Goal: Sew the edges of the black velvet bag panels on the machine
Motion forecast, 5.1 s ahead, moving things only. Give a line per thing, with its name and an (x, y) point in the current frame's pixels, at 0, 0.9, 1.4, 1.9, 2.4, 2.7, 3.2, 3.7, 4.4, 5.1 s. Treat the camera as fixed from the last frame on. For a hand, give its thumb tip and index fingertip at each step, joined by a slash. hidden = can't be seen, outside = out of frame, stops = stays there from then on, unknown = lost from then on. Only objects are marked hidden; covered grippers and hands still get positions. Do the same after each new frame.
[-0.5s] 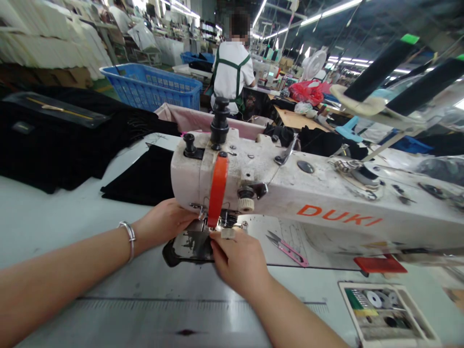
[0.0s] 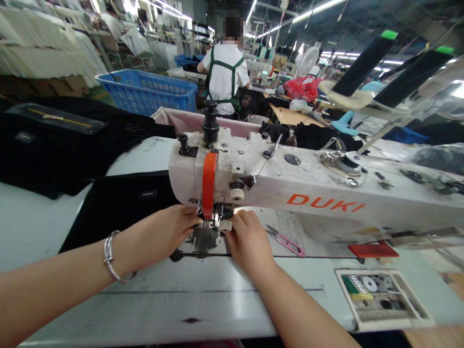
black velvet bag panel with zipper: (127, 208) (172, 296) (153, 291) (147, 292) (140, 294) (141, 294) (142, 288) (149, 267) (160, 224) (162, 191)
left hand: (193, 226)/(207, 226) (189, 246)/(208, 233) (191, 227)/(208, 220) unknown
right hand: (229, 228)/(227, 230) (215, 252)/(204, 251) (212, 248)/(201, 242) unknown

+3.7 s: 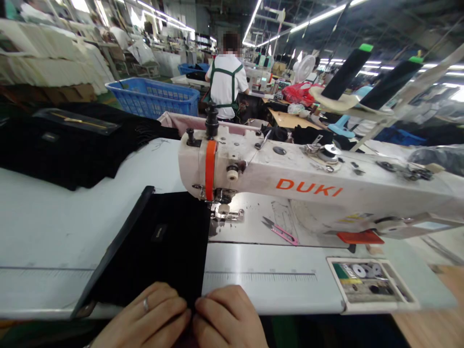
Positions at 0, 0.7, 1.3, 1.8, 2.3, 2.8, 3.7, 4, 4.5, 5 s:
black velvet bag panel with zipper: (156, 248) (167, 211) (167, 185) (167, 178) (165, 177) (138, 250) (144, 251) (147, 233) (158, 204) (160, 182)
right hand: (195, 326)/(186, 324) (207, 267)/(199, 263) (215, 234)/(209, 223) (216, 230)/(209, 222) (229, 223)/(226, 223) (225, 222)/(220, 224) (210, 275)/(214, 281) (204, 265)/(201, 245) (209, 234)/(207, 221) (221, 220)/(226, 227)

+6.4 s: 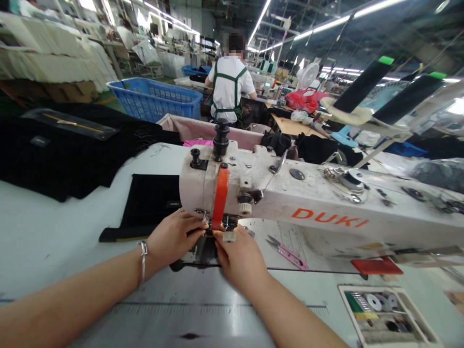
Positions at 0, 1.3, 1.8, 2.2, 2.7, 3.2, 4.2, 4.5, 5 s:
black velvet bag panel with zipper: (62, 140) (62, 140) (62, 140) (62, 140) (55, 143) (10, 139) outside outside hidden
left hand: (203, 227)/(207, 230) (187, 262)/(200, 223) unknown
right hand: (220, 242)/(210, 238) (226, 240)/(214, 234) (226, 247)/(218, 241) (222, 249)/(215, 247) (225, 247)/(213, 248) (221, 249)/(208, 250) (180, 306)/(176, 312) (161, 332)/(160, 345) (167, 347)/outside

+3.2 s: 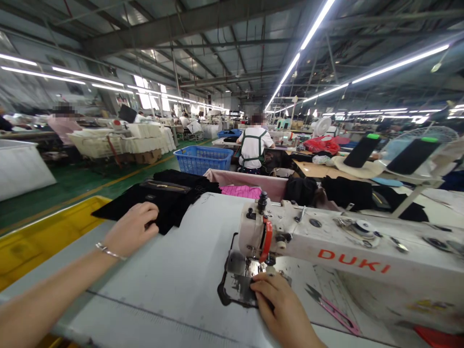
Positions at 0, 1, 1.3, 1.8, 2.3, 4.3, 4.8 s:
black velvet bag panel with zipper: (154, 199) (216, 327) (221, 344) outside outside outside outside
left hand: (161, 227)/(159, 230) (211, 315)/(211, 302) (204, 326)/(206, 301) (202, 313)/(204, 292) (199, 313)/(199, 310) (170, 329)/(178, 329) unknown
right hand: (261, 292)/(250, 291) (236, 333)/(235, 334) (228, 343)/(233, 345) (239, 345)/outside (242, 341)/(233, 325) outside outside/(221, 322)

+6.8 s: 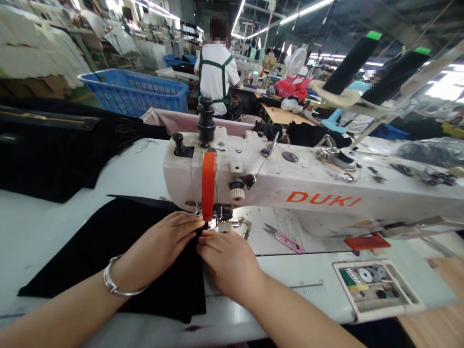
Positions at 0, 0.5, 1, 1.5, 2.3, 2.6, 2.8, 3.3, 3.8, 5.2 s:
black velvet bag panel with zipper: (120, 256) (127, 257) (129, 255) (127, 250) (128, 254) (128, 253) (130, 253) (129, 254) (134, 237) (142, 201)
left hand: (190, 233)/(204, 227) (189, 235)/(205, 228) (189, 234)/(205, 226) (170, 293)/(199, 263) (171, 303)/(203, 283) (171, 295)/(195, 274) (170, 293)/(190, 273) (174, 306)/(205, 283) (173, 286)/(205, 267) (188, 241)/(202, 243)
right hand: (203, 252)/(195, 255) (204, 252)/(195, 257) (203, 251)/(193, 255) (226, 229)/(228, 228) (198, 330)/(197, 322) (198, 321)/(210, 310) (203, 310)/(202, 310) (202, 319)/(197, 322) (198, 305)/(195, 307) (209, 260)/(202, 249)

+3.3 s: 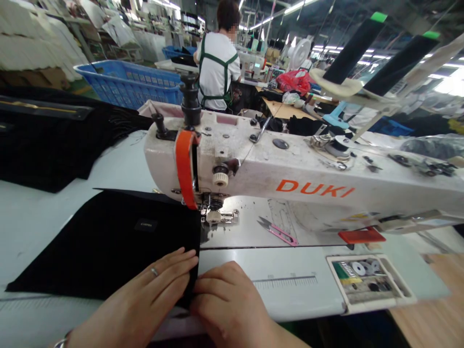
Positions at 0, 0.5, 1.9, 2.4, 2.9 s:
black velvet bag panel with zipper: (120, 244) (125, 227) (134, 191) (133, 174) (127, 172)
left hand: (166, 295)/(197, 274) (165, 276)/(198, 258) (181, 233)/(195, 235) (190, 209)/(195, 209) (168, 201)/(189, 203)
right hand: (191, 307)/(187, 310) (188, 294)/(186, 296) (201, 252)/(195, 241) (203, 237)/(199, 224) (221, 231)/(219, 230)

